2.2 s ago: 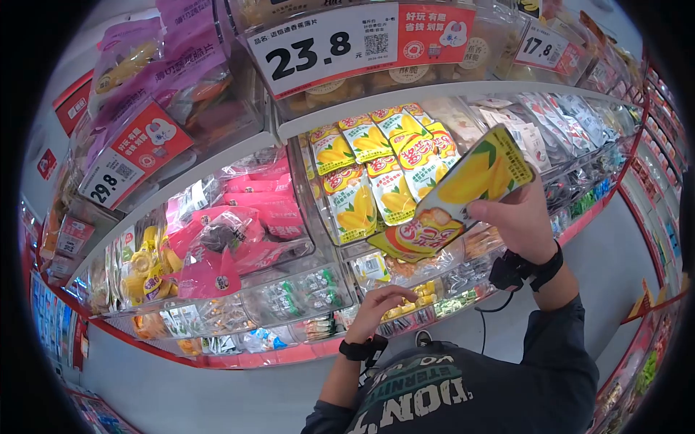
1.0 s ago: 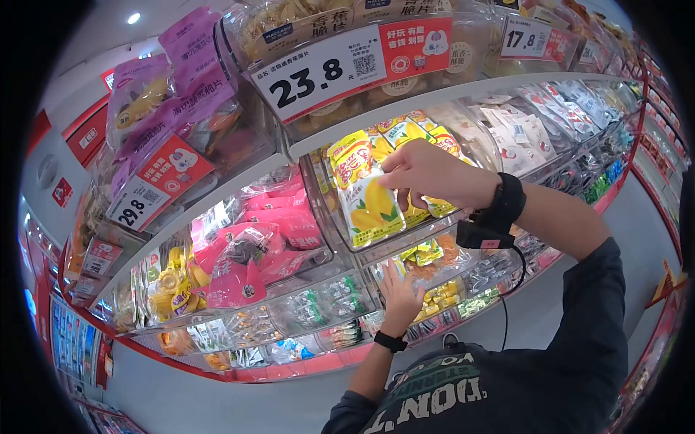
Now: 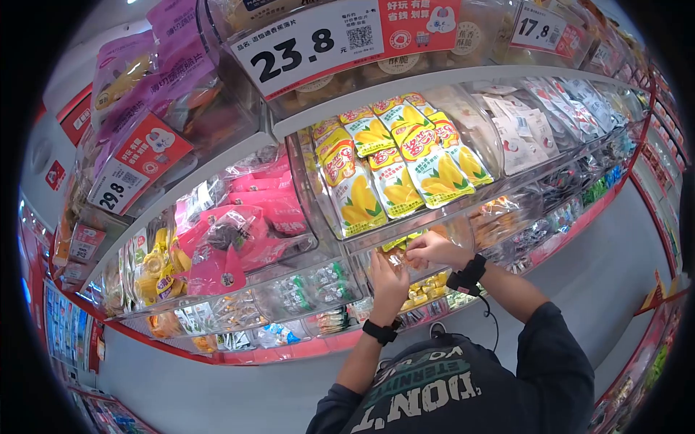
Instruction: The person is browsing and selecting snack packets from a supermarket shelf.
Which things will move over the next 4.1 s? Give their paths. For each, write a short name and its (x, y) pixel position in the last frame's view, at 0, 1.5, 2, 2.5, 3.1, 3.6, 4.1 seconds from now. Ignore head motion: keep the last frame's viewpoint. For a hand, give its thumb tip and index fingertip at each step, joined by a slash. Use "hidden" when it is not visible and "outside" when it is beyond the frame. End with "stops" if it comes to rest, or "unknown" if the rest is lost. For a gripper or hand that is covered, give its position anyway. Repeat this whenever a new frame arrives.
yellow mango snack packet: (402, 242) (420, 147) (403, 107) (410, 102) (420, 109) stops
yellow mango snack packet: hidden hidden hidden hidden (405, 247) (434, 290) (361, 146)
left hand: (405, 267)/(380, 251) (403, 258)/(390, 243) (406, 260)/(398, 247) (401, 258)/(394, 247) (409, 291)/(400, 266) (377, 303)/(386, 300) (422, 266)/(415, 249)
right hand: (408, 256)/(407, 256) (427, 124)/(428, 127) (410, 126)/(400, 117) (420, 134)/(421, 119) (431, 250)/(425, 260) (454, 290)/(447, 283) (381, 142)/(372, 142)

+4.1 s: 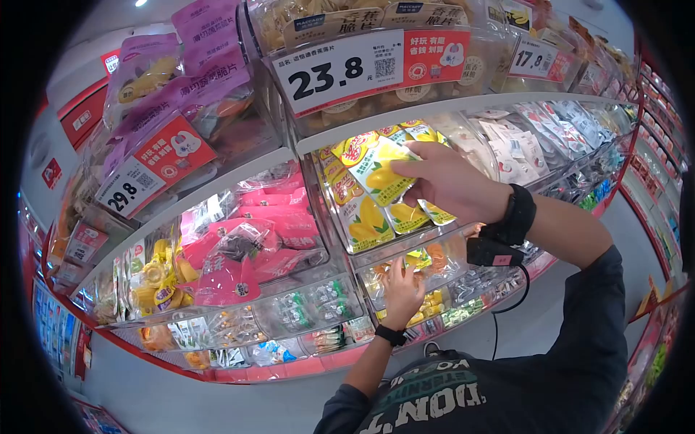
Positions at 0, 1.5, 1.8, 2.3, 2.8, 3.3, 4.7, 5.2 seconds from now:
yellow mango snack packet: (375, 166) (340, 159) stops
yellow mango snack packet: hidden hidden hidden (453, 280) (468, 311) (414, 141) (382, 139) (382, 139)
yellow mango snack packet: hidden hidden hidden hidden hidden hidden (421, 270) (447, 179)
left hand: (420, 283)/(414, 267) (422, 284)/(415, 268) (409, 282)/(401, 267) (449, 307)/(440, 291) (433, 296)/(441, 290) (425, 285)/(416, 268) (400, 296)/(413, 289) (402, 268)/(400, 257)
right hand: (394, 163)/(383, 163) (425, 268)/(423, 260) (435, 255)/(435, 253) (480, 266)/(469, 252) (491, 307)/(485, 294) (426, 141)/(411, 140) (447, 276)/(448, 270) (480, 210)/(471, 175)

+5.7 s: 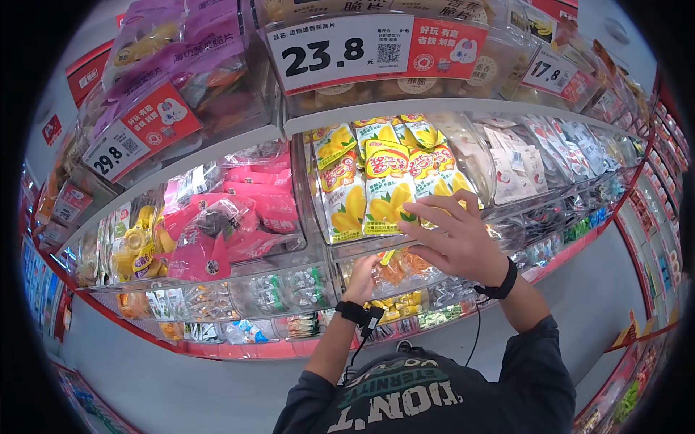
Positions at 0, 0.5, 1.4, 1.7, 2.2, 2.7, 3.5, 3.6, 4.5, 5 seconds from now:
yellow mango snack packet: (387, 257) (382, 264) (440, 308) (464, 306) (463, 156) (441, 158) (447, 168) stops
left hand: (378, 258)/(380, 254) (373, 268)/(376, 258) (420, 295)/(428, 299) (385, 247)/(397, 244) (366, 235)/(374, 230) (369, 229)/(378, 225) (369, 232)/(373, 227) (365, 237)/(370, 231) (397, 284)/(386, 271) (388, 279)/(394, 273)
right hand: (419, 253)/(406, 225) (453, 265)/(455, 237) (463, 303)/(464, 298) (485, 304)/(485, 295) (496, 175)/(488, 156) (451, 225)/(451, 191) (463, 282)/(458, 273) (447, 281)/(443, 271) (414, 282)/(419, 260) (419, 293)/(421, 263)

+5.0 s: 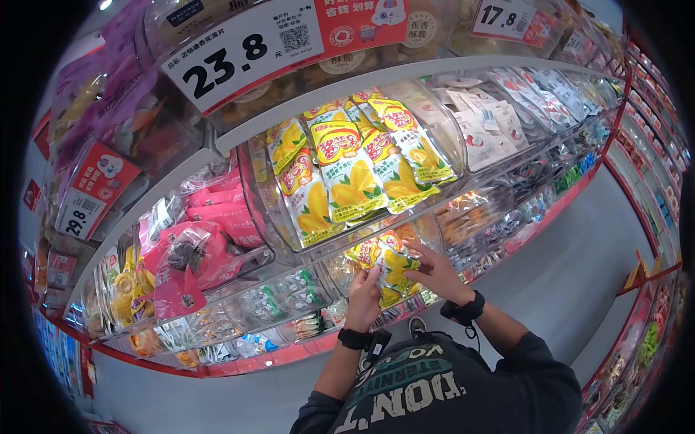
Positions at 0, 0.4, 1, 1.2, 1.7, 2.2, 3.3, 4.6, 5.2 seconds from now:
yellow mango snack packet: (393, 261) (419, 259) (380, 156) (355, 118) (346, 118) stops
yellow mango snack packet: (387, 273) (378, 267) (381, 265) (381, 266) (387, 267) (383, 269) (399, 294) (303, 191) (307, 196)
yellow mango snack packet: (372, 264) (364, 273) (365, 267) (365, 268) (370, 267) (368, 267) (372, 257) (371, 279) (371, 272)
left hand: (375, 268)/(381, 260) (358, 268)/(364, 260) (363, 269)/(369, 265) (363, 268)/(369, 262) (367, 268)/(373, 263) (366, 268)/(371, 262) (369, 274)/(371, 263) (368, 271)/(369, 259) (362, 270)/(365, 259)
right hand: (409, 277)/(405, 246) (444, 266)/(440, 258) (425, 149)/(411, 145) (376, 105)/(379, 101) (417, 256)/(402, 215) (361, 178)/(365, 140) (452, 285)/(445, 269) (325, 220)/(326, 207) (396, 302)/(394, 294)

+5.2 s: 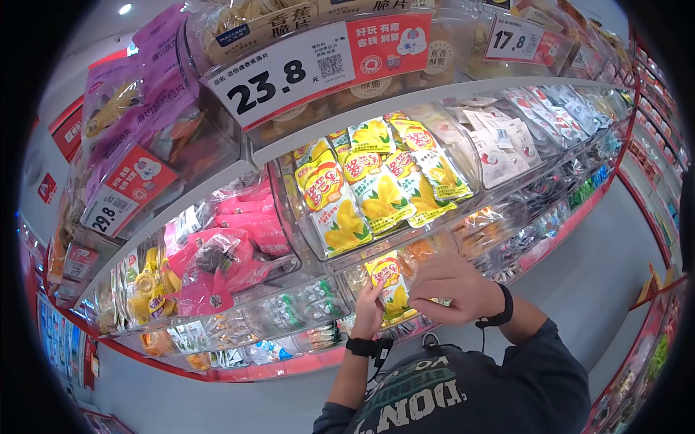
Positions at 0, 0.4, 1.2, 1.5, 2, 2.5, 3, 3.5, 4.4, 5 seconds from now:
yellow mango snack packet: (331, 206) (331, 206) (331, 206) (331, 206) (331, 206) (331, 206) (331, 206) (341, 201) (344, 141) (342, 140)
yellow mango snack packet: (389, 284) (412, 284) (325, 158) (314, 159) stops
left hand: (381, 282)/(384, 272) (390, 277)/(404, 272) (399, 277)/(393, 267) stops
right hand: (414, 309)/(412, 301) (433, 302)/(441, 293) (339, 141)/(337, 152) (317, 137)/(326, 140) (427, 188)/(446, 179) (397, 164)/(404, 161) (388, 143)/(398, 136) (341, 179)/(356, 192) (350, 126)/(356, 125) (418, 298)/(408, 288)

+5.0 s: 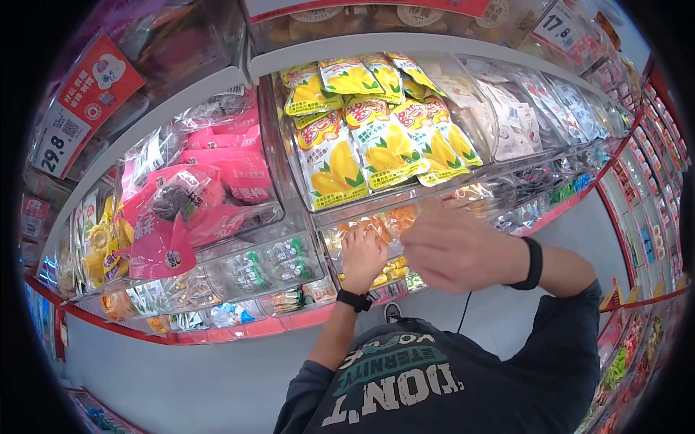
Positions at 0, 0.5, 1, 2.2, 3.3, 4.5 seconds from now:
yellow mango snack packet: hidden hidden (383, 247) (389, 75) (381, 71) (381, 71)
left hand: (380, 245)/(374, 235) (383, 247)/(376, 238) (376, 255)/(376, 239) (375, 246)/(373, 244) (378, 246)/(370, 236) (370, 246)/(359, 237)
right hand: (420, 268)/(410, 255) (407, 209)/(407, 204) (431, 271)/(417, 257) (406, 49)/(396, 54) (379, 212)/(373, 204) (379, 190)/(382, 184)

